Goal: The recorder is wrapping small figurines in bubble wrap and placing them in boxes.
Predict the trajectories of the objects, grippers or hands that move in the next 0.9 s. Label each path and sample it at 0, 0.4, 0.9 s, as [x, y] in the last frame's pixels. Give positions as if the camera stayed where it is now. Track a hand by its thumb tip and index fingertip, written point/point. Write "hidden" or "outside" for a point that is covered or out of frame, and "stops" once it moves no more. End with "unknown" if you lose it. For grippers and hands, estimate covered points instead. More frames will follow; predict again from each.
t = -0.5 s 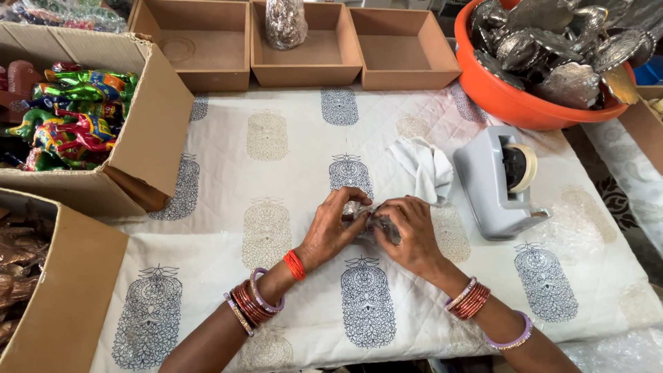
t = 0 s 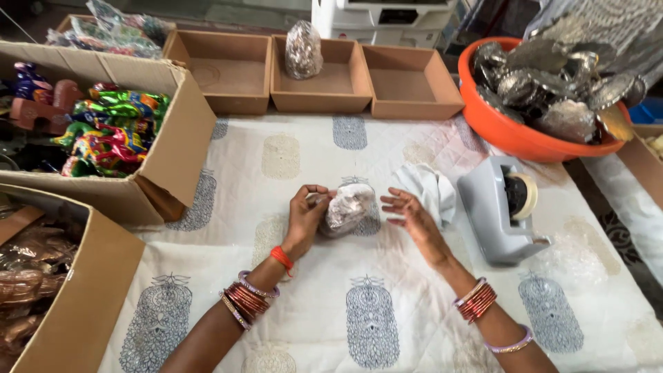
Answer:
right hand: [410, 206]/[391, 192] [358, 238]/[360, 216] [351, 223]/[346, 198]

